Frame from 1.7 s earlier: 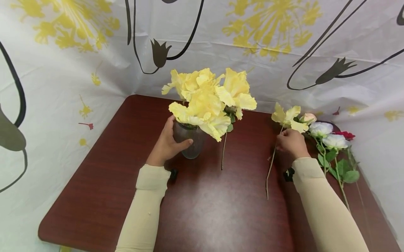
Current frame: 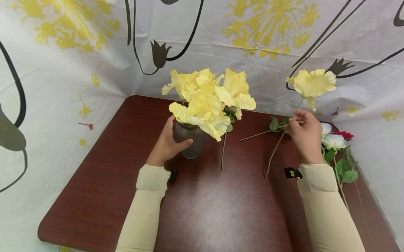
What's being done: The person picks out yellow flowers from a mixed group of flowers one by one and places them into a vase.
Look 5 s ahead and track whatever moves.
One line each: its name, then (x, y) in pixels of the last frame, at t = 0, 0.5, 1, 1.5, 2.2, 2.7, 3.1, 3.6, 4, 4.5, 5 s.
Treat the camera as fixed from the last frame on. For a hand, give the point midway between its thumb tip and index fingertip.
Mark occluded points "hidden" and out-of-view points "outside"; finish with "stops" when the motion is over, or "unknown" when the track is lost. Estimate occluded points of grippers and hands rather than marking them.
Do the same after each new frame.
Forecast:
yellow flower with long stem: (309, 88) (332, 83) (344, 93) (345, 89) (362, 88) (345, 92) (340, 92) (334, 98) (327, 92) (331, 86) (334, 86)
right hand: (296, 115) (303, 111) (307, 109) (306, 107) (314, 101) (301, 101) (296, 101) (286, 100) (279, 101) (282, 99) (283, 97)

